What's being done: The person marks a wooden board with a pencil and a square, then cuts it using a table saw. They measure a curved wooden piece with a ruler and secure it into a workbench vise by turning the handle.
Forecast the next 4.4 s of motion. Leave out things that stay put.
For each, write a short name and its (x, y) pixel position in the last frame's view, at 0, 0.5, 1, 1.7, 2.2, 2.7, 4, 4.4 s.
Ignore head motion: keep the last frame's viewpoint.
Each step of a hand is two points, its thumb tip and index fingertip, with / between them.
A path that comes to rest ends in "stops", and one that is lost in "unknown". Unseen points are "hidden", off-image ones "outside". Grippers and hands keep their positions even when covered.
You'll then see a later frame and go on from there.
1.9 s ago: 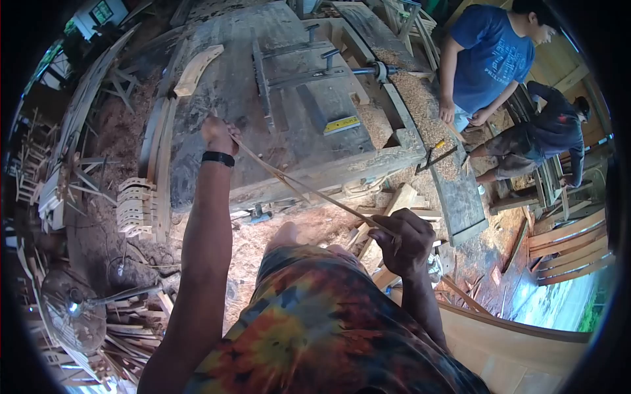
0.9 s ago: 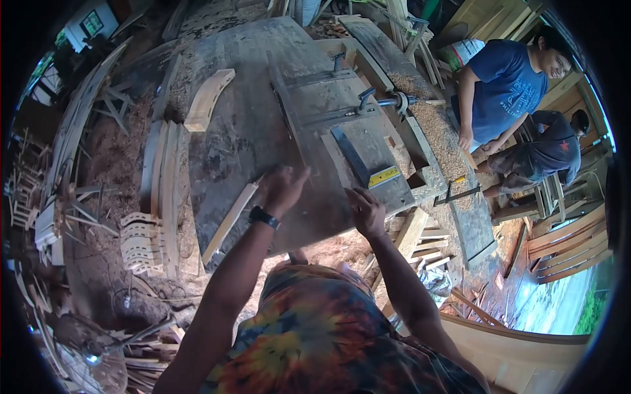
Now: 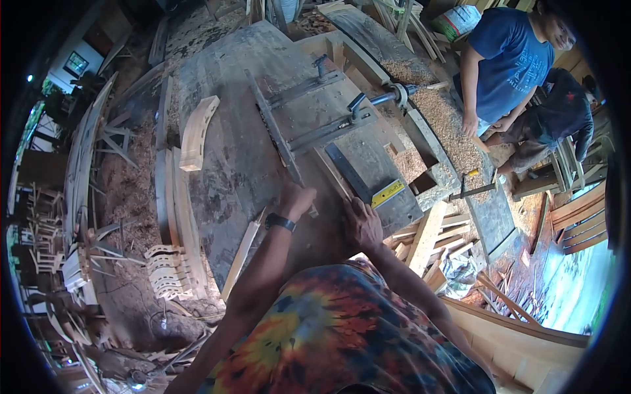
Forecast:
try square with yellow handle: (359, 183) (359, 183) (359, 183) (355, 186) (304, 186) (262, 140) (232, 168) (240, 166)
thin narrow wood strip: (334, 177) (328, 171) (319, 165) (322, 182) (322, 182) (322, 182) (325, 180) (320, 167)
table saw fence with slotted metal arms: (278, 136) (276, 134) (271, 126) (215, 153) (215, 153) (215, 153) (215, 153) (283, 142)
left hand: (312, 189)/(308, 196) (312, 187)/(304, 198) (312, 187)/(303, 196) (313, 213)/(306, 205) (313, 236)/(318, 220) (253, 166)/(256, 159) (254, 183)/(242, 176) (317, 188)/(309, 202)
right hand: (345, 217)/(345, 198) (339, 206)/(335, 189) (324, 195)/(323, 179) (367, 213)/(373, 188) (335, 222)/(334, 206) (363, 206)/(381, 189) (332, 207)/(347, 181) (329, 194)/(328, 173)

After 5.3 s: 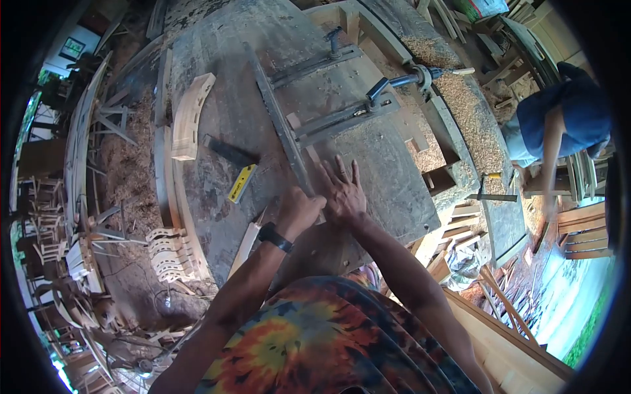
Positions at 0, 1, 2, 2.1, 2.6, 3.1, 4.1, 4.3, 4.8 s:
try square with yellow handle: (237, 158) (227, 159) (270, 112) (268, 111) (261, 108) (230, 101) (254, 67) (253, 65) (215, 83)
thin narrow wood strip: (312, 153) (324, 166) stops
table saw fence with slotted metal arms: (284, 131) (301, 129) stops
left hand: (321, 197)/(310, 203) (246, 174)/(231, 169) (263, 140)/(264, 133) (264, 139)/(265, 133) (262, 141)/(263, 135) (242, 125)/(242, 120) (242, 95)/(248, 85) (249, 93)/(247, 87) (226, 77)/(228, 81)
right hand: (322, 191)/(323, 162) (385, 210)/(405, 191) (387, 210)/(407, 193) stops

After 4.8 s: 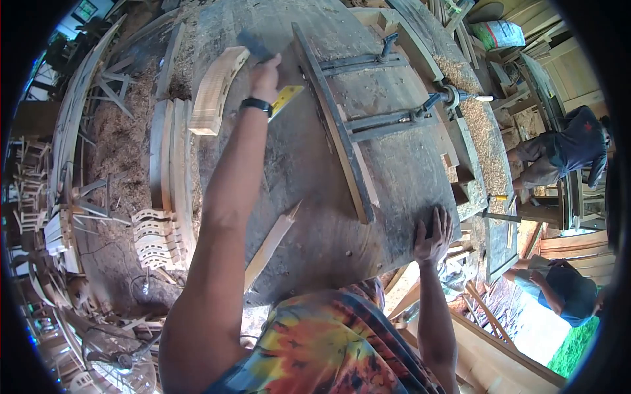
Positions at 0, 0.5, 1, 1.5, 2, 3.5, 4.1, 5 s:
try square with yellow handle: (262, 55) (271, 110) (288, 112) stops
left hand: (278, 52)/(277, 56) (279, 111)/(267, 102) (298, 116)/(283, 112) (302, 116)/(284, 113) stops

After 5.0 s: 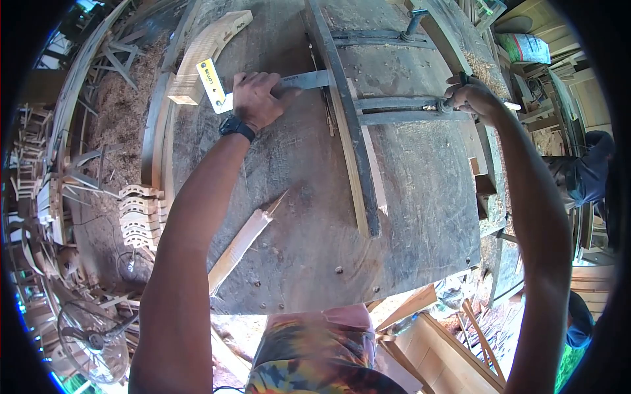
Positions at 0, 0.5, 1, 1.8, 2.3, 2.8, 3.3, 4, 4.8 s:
right hand: (454, 95)/(446, 79) (456, 82)/(459, 74) (450, 80)/(448, 81) (279, 265)/(291, 261) (294, 245)/(297, 246) (293, 245)/(300, 248) (289, 239)/(304, 250) (310, 251)/(330, 268) (458, 100)/(463, 84)

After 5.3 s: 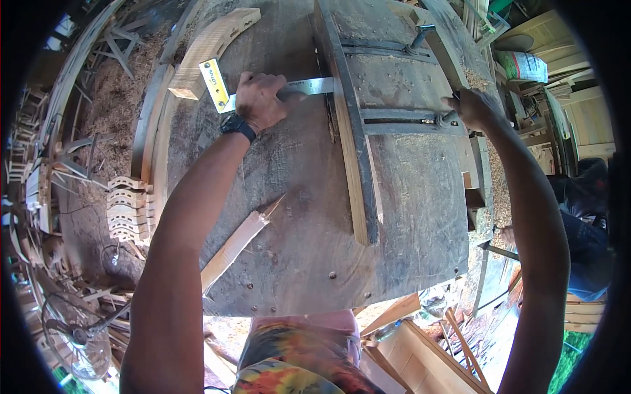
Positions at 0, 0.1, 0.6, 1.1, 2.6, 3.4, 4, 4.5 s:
try square with yellow handle: (292, 89) (292, 88) (289, 88) (290, 88) (287, 45) stops
left hand: (301, 93)/(281, 90) (300, 94)/(281, 90) (301, 93)/(280, 90) (300, 92)/(278, 91) (298, 48)/(277, 46) stops
right hand: (443, 98)/(461, 103) (442, 88)/(458, 100) (469, 129)/(456, 103) (451, 117)/(457, 104) (440, 97)/(451, 111) stops

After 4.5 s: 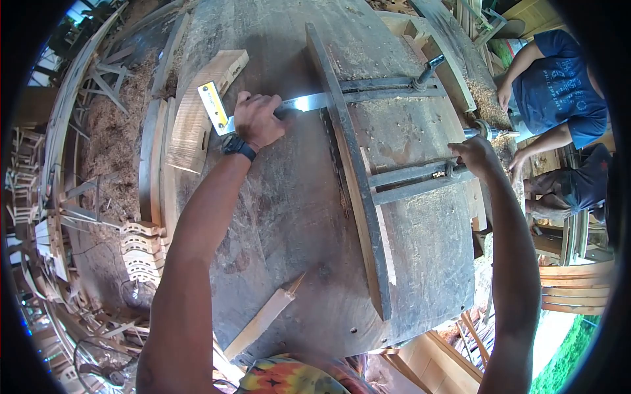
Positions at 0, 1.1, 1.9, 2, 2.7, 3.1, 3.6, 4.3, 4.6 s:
right hand: (450, 142)/(463, 155) (450, 142)/(464, 156) (449, 142)/(464, 156) (450, 142)/(465, 157) (450, 142)/(464, 156) (448, 145)/(454, 154) (450, 150)/(447, 146) (451, 151)/(446, 147) (453, 144)/(454, 143)

